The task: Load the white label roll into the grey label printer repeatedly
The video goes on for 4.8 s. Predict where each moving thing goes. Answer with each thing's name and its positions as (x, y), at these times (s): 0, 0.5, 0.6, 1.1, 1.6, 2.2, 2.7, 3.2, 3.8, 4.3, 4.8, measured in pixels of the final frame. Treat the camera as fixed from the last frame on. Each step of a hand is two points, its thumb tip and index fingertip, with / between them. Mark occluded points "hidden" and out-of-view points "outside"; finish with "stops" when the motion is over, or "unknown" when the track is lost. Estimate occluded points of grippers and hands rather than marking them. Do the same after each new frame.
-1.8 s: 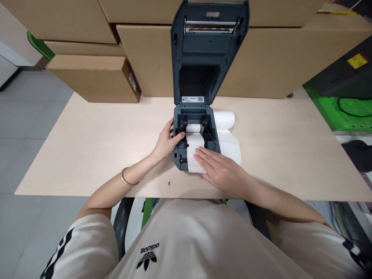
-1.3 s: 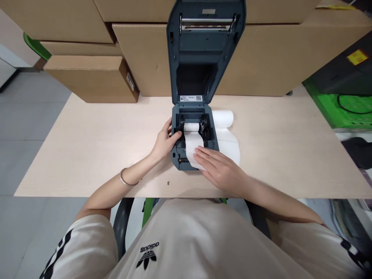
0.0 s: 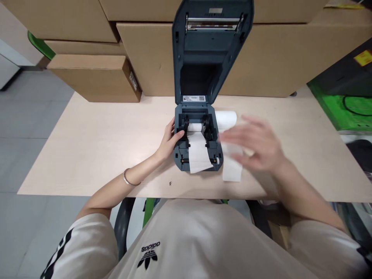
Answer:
grey label printer with hinged lid: (197, 116) (197, 117) (197, 118) (198, 135) (199, 135) (200, 133) (196, 115) stops
thin white paper roll: (195, 127) (195, 127) (195, 127) (195, 127) (195, 127) (195, 127) (195, 127) (195, 127) (216, 121) (243, 129) (250, 157)
left hand: (183, 130)/(180, 115) (164, 120)/(174, 115) (159, 119)/(170, 115) (184, 135)/(170, 112) (170, 128)/(173, 115) unknown

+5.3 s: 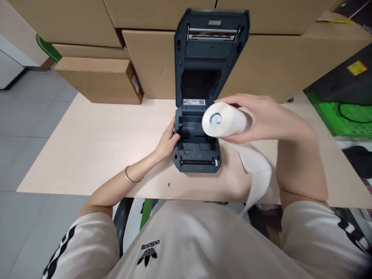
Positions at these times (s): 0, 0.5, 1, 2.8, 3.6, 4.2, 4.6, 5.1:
grey label printer with hinged lid: (196, 116) (196, 116) (196, 116) (202, 134) (199, 137) stops
thick white label roll: (225, 120) (196, 119) (194, 129) (198, 179) stops
right hand: (223, 136)/(212, 107) (196, 127)/(185, 106) (192, 139)/(189, 126) (215, 125)/(216, 105) (208, 150)/(207, 127) (201, 166)/(195, 149) (199, 170)/(196, 149) (200, 170)/(187, 167)

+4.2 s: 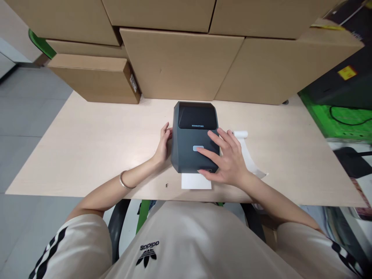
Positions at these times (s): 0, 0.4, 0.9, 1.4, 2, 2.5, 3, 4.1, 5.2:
grey label printer with hinged lid: (195, 137) (195, 137) (195, 138) (197, 127) (195, 117) stops
thin white paper roll: (240, 135) (240, 135) (240, 135) (240, 135) (240, 135) (240, 135) (240, 135) (246, 137) (192, 128)
thick white label roll: (196, 181) (196, 181) (196, 181) (196, 181) (196, 181) (193, 128) (237, 123) (223, 123) (223, 123)
left hand: (167, 129)/(168, 121) (166, 129)/(169, 124) (165, 128)/(169, 122) (177, 133)/(176, 119) (180, 135)/(177, 121) (178, 136)/(180, 121) stops
right hand: (198, 167)/(193, 150) (196, 170)/(194, 149) (197, 171)/(185, 168) (211, 128)/(194, 119) (195, 88)/(195, 64) (197, 135)/(191, 122) (238, 135)/(231, 117) (240, 145)/(230, 134) (208, 143)/(184, 131)

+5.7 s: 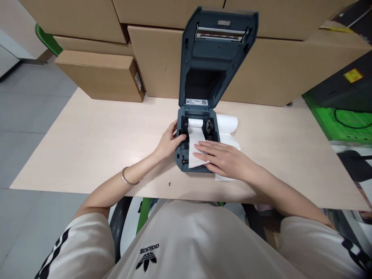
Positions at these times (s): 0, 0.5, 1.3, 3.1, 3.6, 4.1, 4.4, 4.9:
grey label printer with hinged lid: (199, 116) (199, 116) hidden (202, 136) (199, 116) stops
thin white paper roll: (196, 123) (197, 124) (197, 124) (197, 124) (197, 124) (195, 125) (196, 131) (250, 138)
left hand: (185, 135)/(183, 119) (189, 135)/(184, 118) (168, 121)/(178, 119) unknown

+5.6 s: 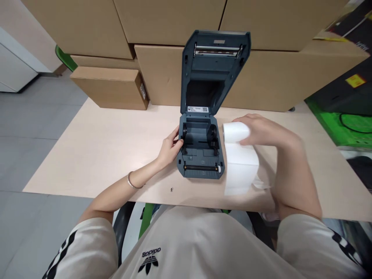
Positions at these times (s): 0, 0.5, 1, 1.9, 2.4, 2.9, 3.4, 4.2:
grey label printer with hinged lid: (200, 122) (200, 122) (200, 122) (200, 122) (201, 143) stops
thick white label roll: (237, 133) (203, 127) (199, 134) (200, 189) stops
left hand: (184, 138)/(185, 124) (182, 139)/(183, 123) (183, 139)/(184, 123) (171, 127)/(181, 125) (186, 139)/(171, 119) (189, 145)/(181, 117) (188, 145)/(181, 120) (195, 184)/(203, 152)
right hand: (241, 141)/(229, 128) (203, 137)/(197, 119) (197, 144)/(192, 133) (269, 37)/(220, 69) (206, 160)/(218, 116) (209, 155)/(215, 119) (214, 150)/(210, 127) (210, 174)/(196, 160)

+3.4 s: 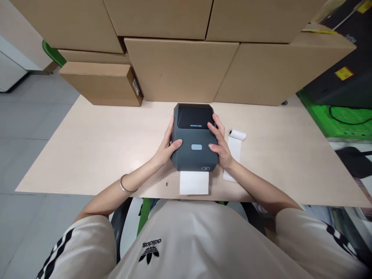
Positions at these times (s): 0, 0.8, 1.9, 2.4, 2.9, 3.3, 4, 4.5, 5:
grey label printer with hinged lid: (195, 137) (194, 139) (194, 139) (194, 139) (194, 127) (194, 116) stops
thick white label roll: (194, 182) (194, 182) (194, 182) (194, 182) (194, 182) (194, 182) (224, 116) (220, 126) (220, 127)
left hand: (181, 139)/(175, 115) (189, 177)/(195, 144) (176, 179)/(184, 146) (175, 179)/(185, 147) (185, 129)/(163, 103) (181, 137)/(176, 117) (176, 138)/(177, 118) stops
right hand: (208, 144)/(203, 121) (204, 168)/(191, 154) (212, 161)/(195, 140) (212, 161)/(196, 141) unknown

